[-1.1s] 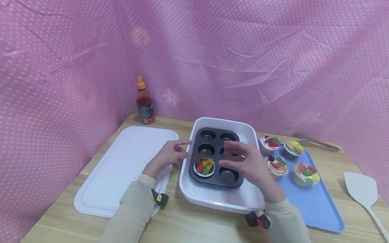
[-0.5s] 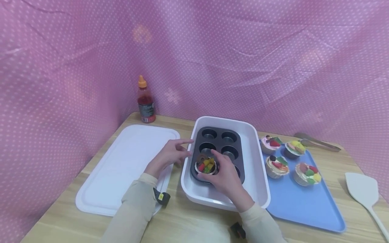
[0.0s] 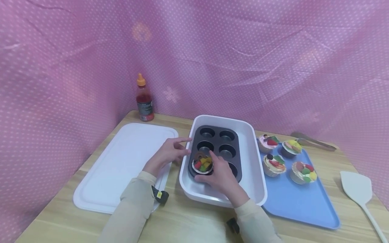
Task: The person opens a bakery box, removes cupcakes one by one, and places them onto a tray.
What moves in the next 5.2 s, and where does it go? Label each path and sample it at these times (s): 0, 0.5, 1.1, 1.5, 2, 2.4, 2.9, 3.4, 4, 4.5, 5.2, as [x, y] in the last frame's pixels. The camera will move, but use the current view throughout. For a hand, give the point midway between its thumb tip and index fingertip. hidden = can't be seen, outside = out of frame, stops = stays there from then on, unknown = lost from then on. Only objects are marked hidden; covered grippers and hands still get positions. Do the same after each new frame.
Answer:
chocolate cupcake with fruit topping: [203, 164] [203, 166] [203, 166] [203, 162] [212, 155] [238, 147] [282, 151] [288, 166] [286, 183] [282, 189] [286, 191]
right hand: [200, 163] [200, 166] [198, 166] [199, 161] [210, 154] [236, 146] [279, 149] [287, 164] [284, 182] [281, 188] [285, 189]

